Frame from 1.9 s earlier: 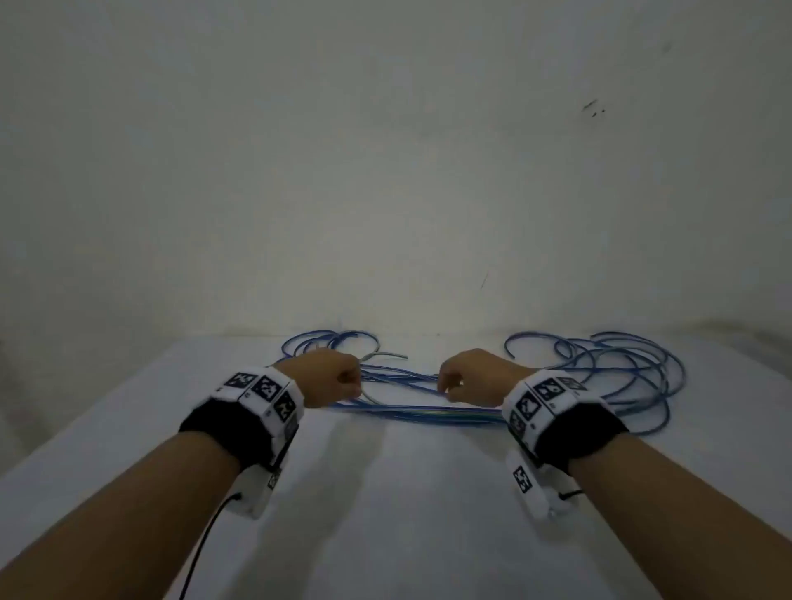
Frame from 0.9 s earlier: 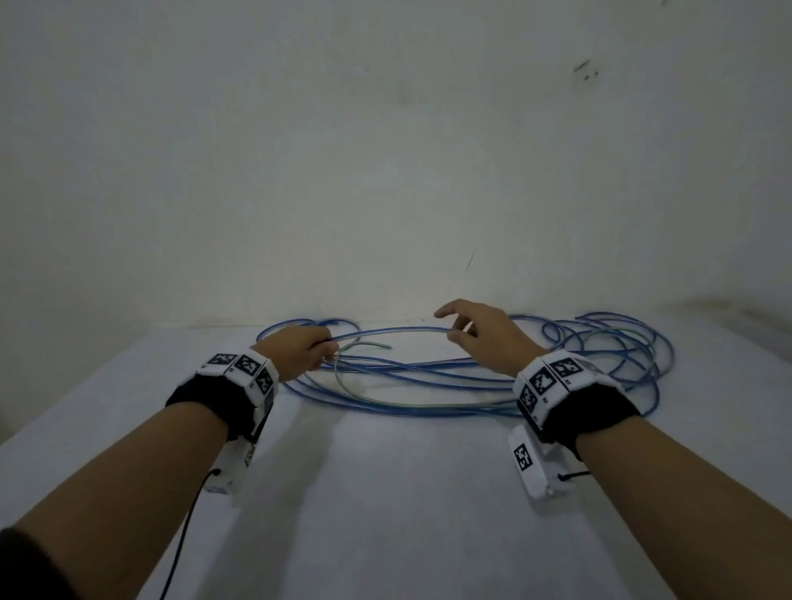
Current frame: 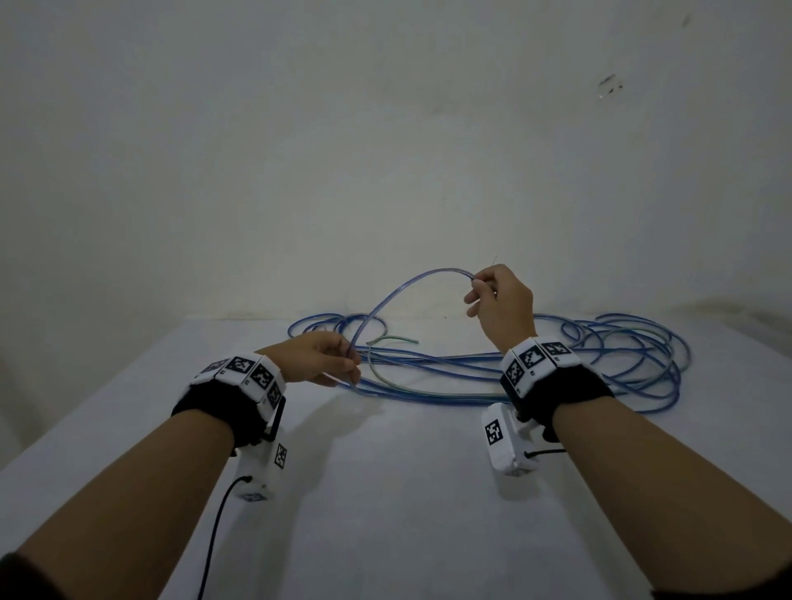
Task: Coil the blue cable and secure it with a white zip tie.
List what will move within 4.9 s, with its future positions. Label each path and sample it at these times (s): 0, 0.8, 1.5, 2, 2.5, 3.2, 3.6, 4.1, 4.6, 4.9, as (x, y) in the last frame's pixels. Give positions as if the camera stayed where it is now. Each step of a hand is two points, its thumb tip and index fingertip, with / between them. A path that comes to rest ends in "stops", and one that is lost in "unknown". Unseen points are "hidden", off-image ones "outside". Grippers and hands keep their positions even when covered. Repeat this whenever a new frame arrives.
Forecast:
blue cable: (433, 271) (426, 339) (436, 329) (443, 307) (438, 296) (429, 276) (404, 297) (390, 294) (401, 306) (422, 330)
left hand: (354, 361)/(356, 365) (383, 292)/(396, 300) (412, 318)/(409, 354) (407, 307)/(389, 339) (376, 283)/(367, 320) (370, 266)/(387, 287) (366, 273)/(383, 283) (394, 307)/(403, 318) (408, 319)/(414, 337) (406, 317)/(414, 338)
right hand: (483, 281)/(475, 282) (458, 349)/(447, 342) (437, 336)/(441, 327) (473, 311)/(471, 315) (499, 319)/(494, 318) (482, 313)/(471, 326) (454, 332)/(451, 334) (442, 328)/(439, 321) (437, 327)/(434, 333) (438, 317)/(442, 328)

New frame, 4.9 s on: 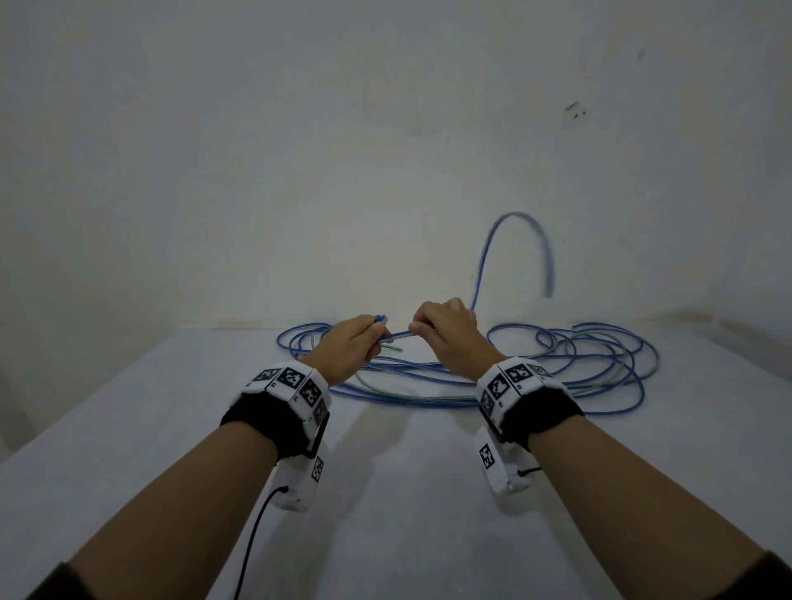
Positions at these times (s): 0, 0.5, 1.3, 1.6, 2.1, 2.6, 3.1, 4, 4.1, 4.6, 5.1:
blue cable: (396, 334) (376, 328) (393, 324) (393, 328) (379, 309) (356, 291) (380, 317) (375, 309) (376, 309) (374, 308) (378, 314)
left hand: (381, 322)/(388, 341) (361, 298)/(365, 328) (364, 291)/(383, 319) (368, 302)/(372, 321) (348, 284)/(358, 298) (370, 298)/(377, 306) (392, 320)/(382, 341) (354, 286)/(362, 299) (355, 284)/(363, 295) (345, 283)/(361, 291) (357, 282)/(380, 294)
right hand: (412, 322)/(415, 332) (433, 327)/(433, 319) (430, 321)/(425, 328) (434, 321)/(427, 321) (472, 315)/(467, 321) (416, 335)/(410, 348) (409, 326)/(405, 330) (438, 323)/(423, 324) (430, 336)/(406, 333) (412, 352)/(409, 345) (400, 344)/(398, 359)

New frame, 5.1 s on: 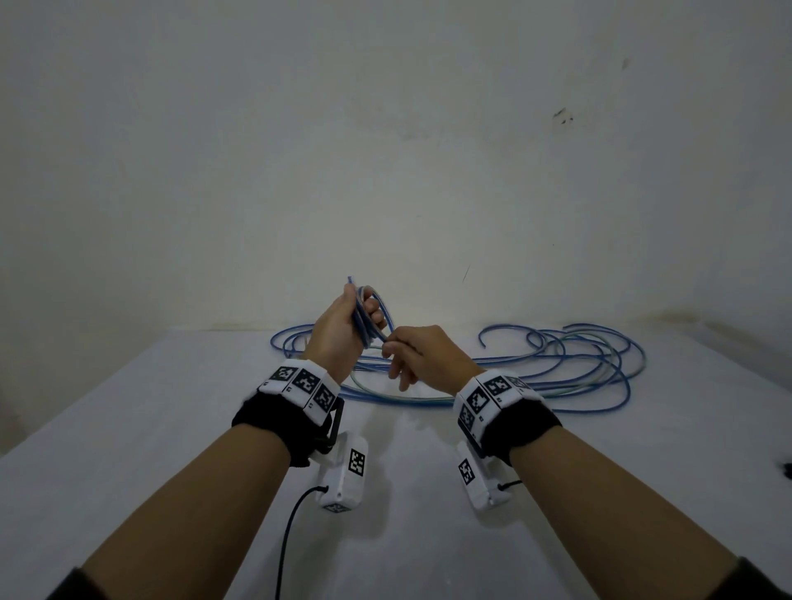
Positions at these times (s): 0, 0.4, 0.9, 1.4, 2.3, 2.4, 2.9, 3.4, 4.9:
blue cable: (369, 314) (397, 336) (474, 357) (647, 387) (704, 420) (696, 415) (604, 384) (484, 361) (391, 349)
white zip tie: hidden hidden hidden hidden hidden outside (679, 380) (520, 348) (400, 320)
left hand: (349, 282)/(371, 295) (384, 298)/(387, 322) (470, 291)/(475, 323) (629, 335)/(637, 360) (691, 372)/(699, 399) (682, 367)/(689, 394) (589, 341)/(593, 365) (473, 325)/(476, 338) (394, 312)/(391, 305)
right hand: (391, 343)/(389, 358) (410, 304)/(397, 280) (473, 304)/(476, 310) (648, 337)/(654, 340) outside outside (686, 371)/(691, 371) (523, 334)/(522, 333) (408, 323)/(415, 331)

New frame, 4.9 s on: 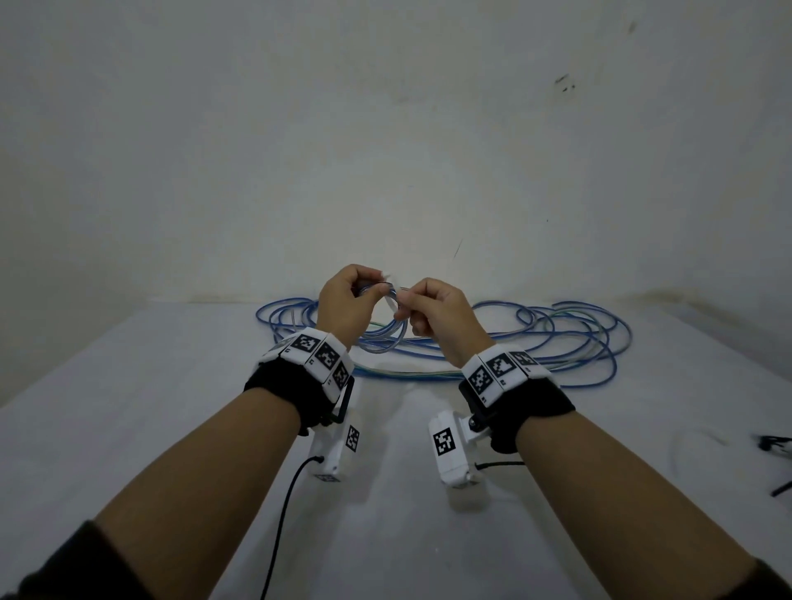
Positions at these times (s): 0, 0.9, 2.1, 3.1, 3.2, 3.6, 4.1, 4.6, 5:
blue cable: (381, 322) (385, 329) (388, 344) (384, 351) (383, 353) (400, 347) (364, 328) (269, 291) (192, 294)
white zip tie: (391, 292) (402, 298) (401, 313) (400, 310) (398, 313) (413, 292) (368, 289) (281, 270) (216, 256)
left hand: (385, 284)/(383, 276) (390, 293)/(390, 288) (391, 303)/(400, 300) (387, 307)/(396, 311) (385, 309)/(396, 314) (400, 307)/(400, 312) (360, 287)/(365, 288) (258, 272)/(277, 269) (170, 273)/(175, 276)
right hand: (400, 295)/(407, 304) (408, 300)/(409, 309) (407, 288)/(408, 293) (403, 287)/(403, 296) (399, 291)/(400, 300) (408, 287)/(407, 294) (384, 259)/(394, 268) (258, 296)/(261, 303) (207, 296)/(201, 290)

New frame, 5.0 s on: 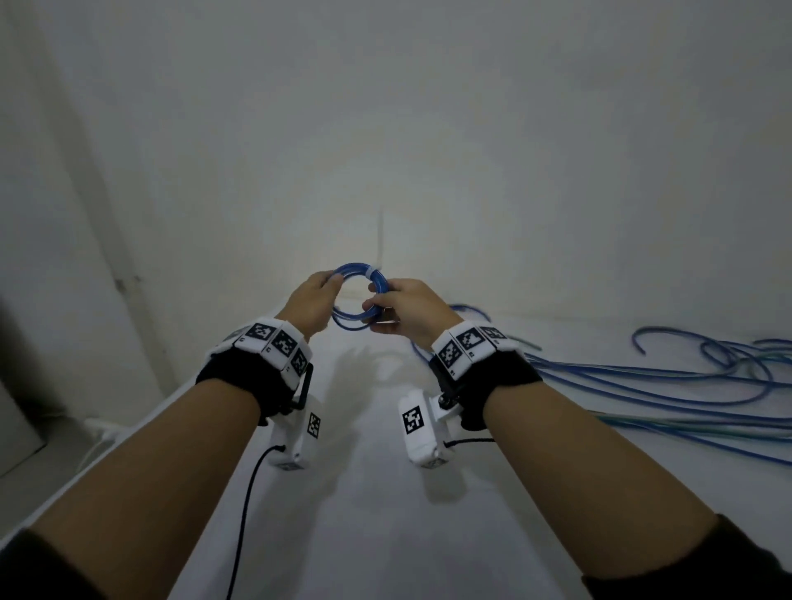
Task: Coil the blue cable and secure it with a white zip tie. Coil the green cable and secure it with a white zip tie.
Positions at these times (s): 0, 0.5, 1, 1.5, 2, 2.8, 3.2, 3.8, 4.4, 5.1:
blue cable: (356, 296) (299, 341) (304, 362) stops
white zip tie: (376, 257) (319, 319) (326, 346) stops
green cable: (643, 422) (643, 422) (643, 422) (643, 422) (618, 351) (739, 274) (716, 359) outside outside (685, 339)
left hand: (338, 273)/(337, 275) (296, 324)/(284, 342) (311, 330)/(298, 332) (457, 333)/(449, 331) (503, 345)/(511, 335) (519, 303)/(523, 325) (531, 291)/(554, 291) (568, 315)/(579, 358) (562, 313)/(578, 345) (507, 278)/(524, 288)
right hand: (373, 300)/(367, 293) (317, 344)/(323, 349) (353, 343)/(358, 347) (520, 390)/(528, 381) (562, 357)/(557, 357) (646, 290)/(639, 297) (606, 350)/(592, 349) (590, 341)/(604, 336) (613, 325)/(600, 329) (600, 346)/(579, 350)

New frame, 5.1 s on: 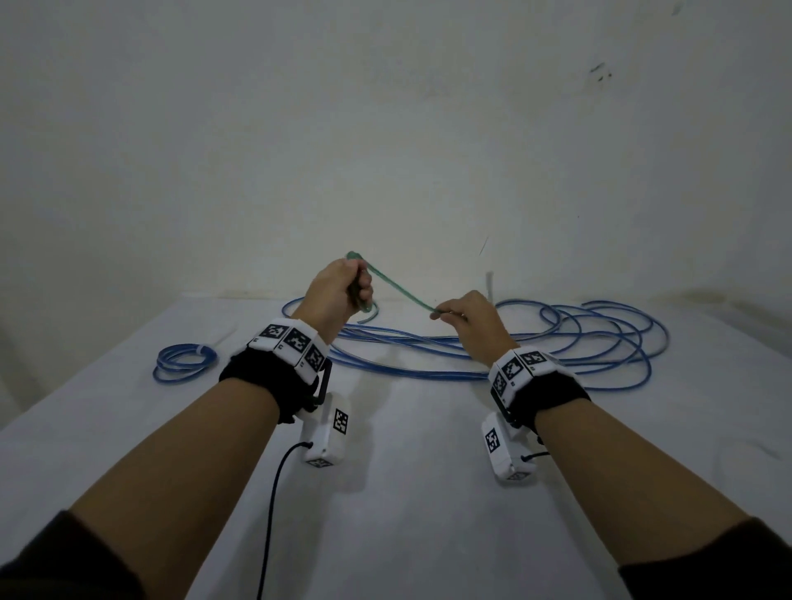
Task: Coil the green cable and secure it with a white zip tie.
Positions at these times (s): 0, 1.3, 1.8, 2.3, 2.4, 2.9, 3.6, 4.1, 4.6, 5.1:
green cable: (386, 281) (392, 312) (380, 325) (378, 312) (382, 308) (361, 277) (369, 281) (372, 309) (382, 306) (362, 326)
left hand: (354, 262)/(364, 268) (382, 298)/(392, 323) (379, 287)/(375, 318) (362, 274)/(366, 301) (360, 275)/(371, 294) (342, 258)/(349, 267) (374, 289)/(372, 300) (371, 303)/(361, 318) (361, 298)/(347, 327) (359, 287)/(351, 323)
right hand: (444, 315)/(430, 319) (406, 303)/(404, 305) (394, 303)/(397, 300) (443, 293)/(447, 297) (434, 293)/(434, 299) (444, 302)/(433, 303) (394, 323)/(393, 313) (397, 327)/(394, 317) (428, 295)/(393, 299) (410, 302)/(403, 277)

